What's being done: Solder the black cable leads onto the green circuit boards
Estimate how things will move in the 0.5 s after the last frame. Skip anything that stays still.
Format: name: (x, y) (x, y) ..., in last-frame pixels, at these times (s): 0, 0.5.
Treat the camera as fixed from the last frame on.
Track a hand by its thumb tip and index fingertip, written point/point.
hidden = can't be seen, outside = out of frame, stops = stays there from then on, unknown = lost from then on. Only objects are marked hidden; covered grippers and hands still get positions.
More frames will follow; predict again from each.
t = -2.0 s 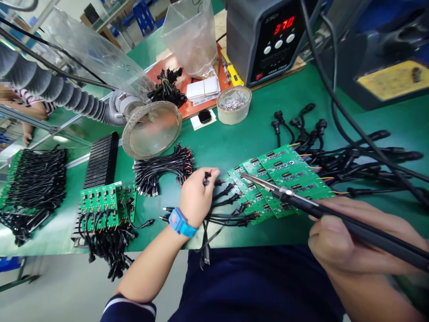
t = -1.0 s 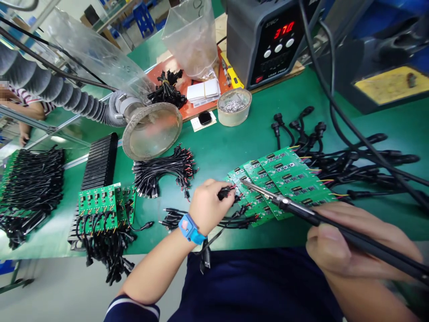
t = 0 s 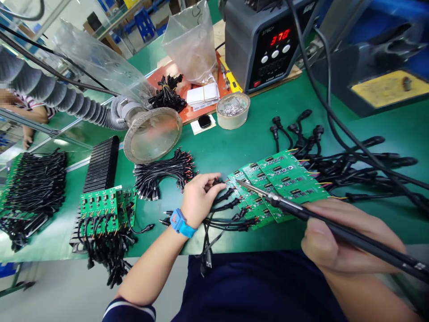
black soldering iron: (330, 226) (322, 223)
right hand: (303, 216)/(308, 204) (293, 213)/(295, 204)

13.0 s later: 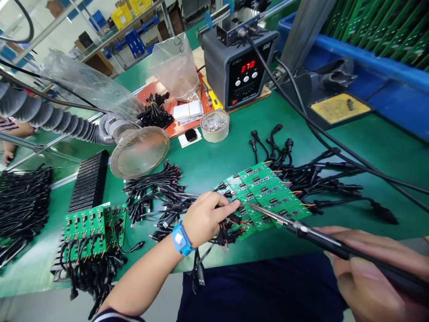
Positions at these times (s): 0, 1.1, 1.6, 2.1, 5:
black soldering iron: (338, 248) (329, 246) (340, 247) (351, 249) hidden
left hand: (218, 208)/(241, 204) (220, 208)/(237, 204) (221, 208)/(236, 203) (226, 215)/(240, 207) (240, 223)/(243, 216)
right hand: (344, 258)/(335, 250) (326, 250)/(320, 246) unknown

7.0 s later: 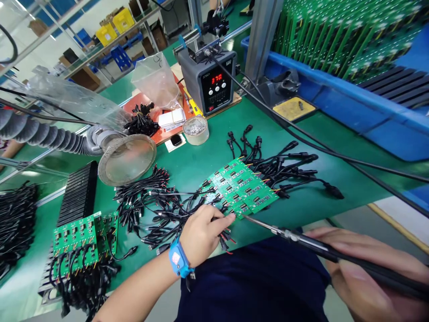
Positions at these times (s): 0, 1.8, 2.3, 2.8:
black soldering iron: (334, 254) hidden hidden (349, 231)
bunch of black cable leads: (204, 245) (206, 243) (204, 232) (207, 232)
left hand: (218, 222)/(236, 217) (228, 221)/(235, 214) (221, 206)/(226, 178) (229, 208)/(233, 203)

